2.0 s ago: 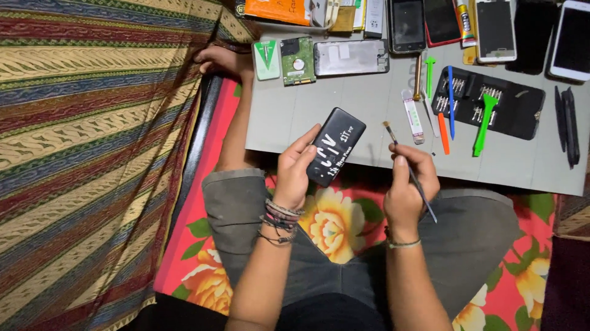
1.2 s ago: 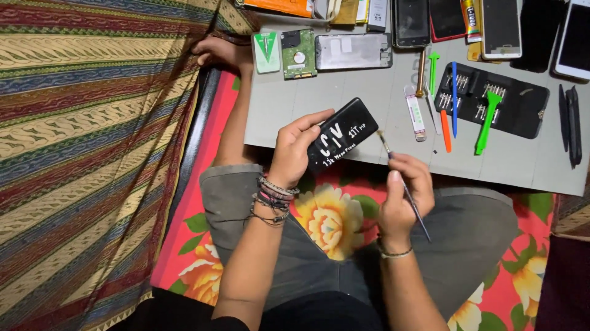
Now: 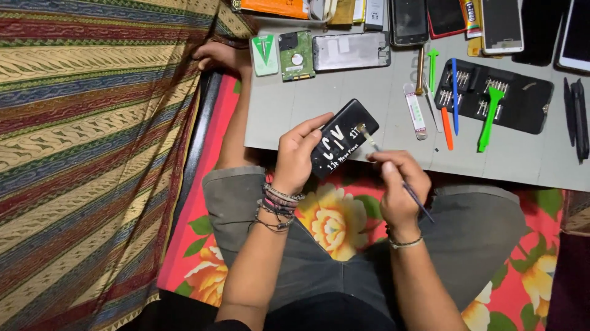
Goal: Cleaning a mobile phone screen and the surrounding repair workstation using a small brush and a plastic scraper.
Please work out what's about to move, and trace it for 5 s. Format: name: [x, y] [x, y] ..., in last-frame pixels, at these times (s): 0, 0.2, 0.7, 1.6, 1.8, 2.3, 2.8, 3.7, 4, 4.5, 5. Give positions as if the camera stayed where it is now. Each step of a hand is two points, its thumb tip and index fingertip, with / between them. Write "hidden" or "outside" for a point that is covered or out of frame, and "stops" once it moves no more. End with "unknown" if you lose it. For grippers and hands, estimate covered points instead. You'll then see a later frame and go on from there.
black phone with white lettering: [342, 138] [341, 136] [340, 131] [415, 50] [417, 43] [400, 10] outside [386, 1] [391, 3] stops
small dark-handled brush: [396, 173] [381, 181] [373, 180] [437, 187] [439, 186] [442, 183] [433, 180] [426, 183] [432, 180] [398, 167] [407, 167]
left hand: [317, 132]/[329, 114] [315, 130]/[328, 112] [316, 126]/[328, 107] [401, 34]/[430, 28] [402, 26]/[431, 19] unknown
right hand: [387, 162]/[373, 158] [366, 167]/[353, 166] [357, 170]/[347, 166] [430, 178]/[431, 168] [430, 177]/[431, 167] [438, 171]/[429, 163] [431, 170]/[422, 163] [418, 175]/[417, 165] [422, 181]/[426, 159] [397, 157]/[391, 147] [401, 157]/[396, 147]

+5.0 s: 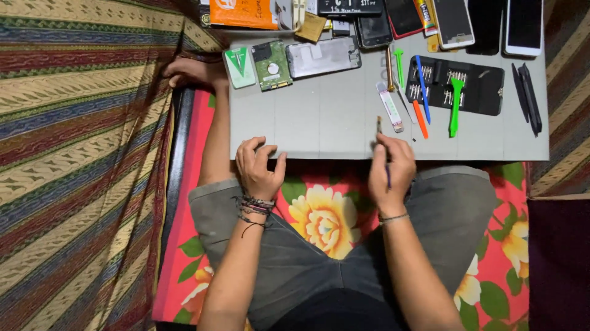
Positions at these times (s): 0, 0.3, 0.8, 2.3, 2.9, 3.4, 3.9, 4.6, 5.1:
small dark-handled brush: [384, 154] [385, 158] [382, 166] [349, 156] [326, 145] [330, 156] [327, 163] [305, 154] [337, 145]
right hand: [377, 146]/[372, 137] [378, 149]/[372, 139] [370, 163]/[373, 149] [334, 157]/[344, 138] [322, 144]/[323, 126] [324, 156]/[323, 137] [318, 163]/[322, 143] [299, 156]/[302, 136] [331, 147]/[335, 129]

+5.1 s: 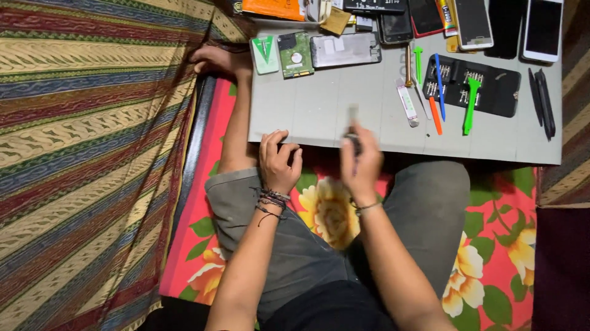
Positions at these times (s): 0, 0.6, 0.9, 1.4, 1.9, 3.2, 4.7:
small dark-handled brush: [354, 140] [336, 119] [331, 112] [384, 135] [362, 153] [365, 147] [361, 111]
right hand: [347, 141]/[353, 124] [333, 117]/[328, 103] [329, 110]/[323, 97] [373, 133]/[376, 120] [352, 149]/[356, 134] [355, 145]/[362, 131] [346, 109]/[341, 104]

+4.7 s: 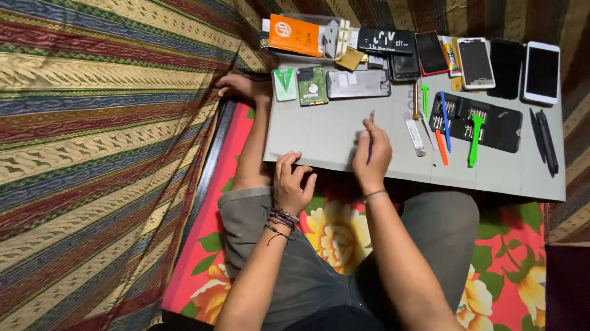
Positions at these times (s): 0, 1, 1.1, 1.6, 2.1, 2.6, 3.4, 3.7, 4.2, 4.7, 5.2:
small dark-handled brush: [371, 138] [373, 159] [351, 159] [339, 166] [313, 168] [324, 164] [336, 148] [335, 153] [332, 168] [345, 172] [341, 165]
left hand: [316, 172]/[310, 170] [317, 174]/[311, 171] [316, 174]/[310, 171] [305, 170]/[298, 156] [299, 166]/[290, 152] stops
right hand: [357, 135]/[353, 131] [365, 158]/[360, 148] [349, 156]/[342, 145] [338, 169]/[325, 160] [319, 171]/[307, 163] [326, 170]/[312, 162] [335, 158]/[320, 148] [334, 163]/[320, 153] [334, 170]/[319, 161] [348, 172]/[332, 166] [341, 167]/[324, 163]

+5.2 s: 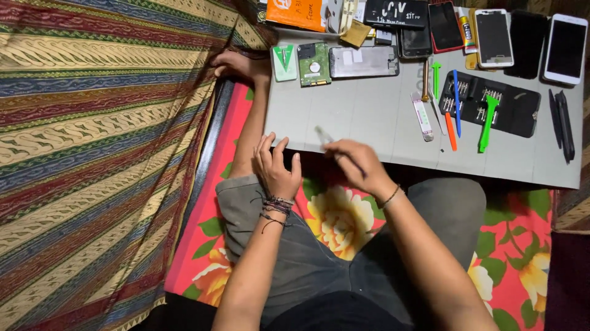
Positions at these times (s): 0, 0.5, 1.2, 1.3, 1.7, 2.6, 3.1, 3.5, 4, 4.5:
small dark-handled brush: [342, 153] [356, 148] [396, 137] [390, 157] [432, 156] [412, 150] [374, 122] [357, 112] [359, 113] [350, 115]
wide green plastic scraper: [488, 122] [488, 122] [488, 122] [488, 122] [488, 122] [398, 118] [288, 130] [291, 130] [298, 122] [299, 122]
left hand: [297, 152]/[288, 138] [297, 153]/[288, 139] [297, 153]/[288, 139] [297, 153]/[287, 139] [353, 155]/[350, 140] [386, 159]/[397, 134] [281, 135]/[289, 126] [292, 135]/[293, 126] [297, 124]/[299, 117] [296, 123]/[298, 117]
right hand: [342, 155]/[324, 150] [350, 154]/[336, 146] [387, 144]/[373, 133] [380, 156]/[368, 146] [423, 145]/[418, 132] [394, 144]/[397, 136] [371, 117]/[361, 110] [349, 109]/[345, 108] [350, 109]/[343, 109] [342, 115]/[336, 113]

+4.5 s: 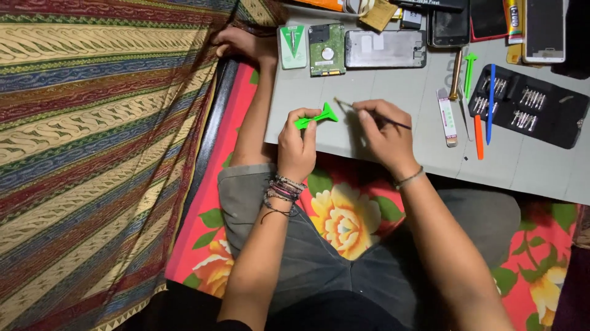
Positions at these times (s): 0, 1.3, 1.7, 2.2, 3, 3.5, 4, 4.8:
small dark-handled brush: [373, 114] [381, 126] [381, 130] [374, 143] [378, 135] [392, 105] [376, 96] [377, 139]
right hand: [364, 113]/[357, 110] [370, 121]/[364, 117] [370, 127]/[364, 123] [371, 134]/[365, 131] [367, 130]/[362, 126] [381, 99]/[375, 98] [360, 93]/[356, 97] [368, 131]/[362, 129]

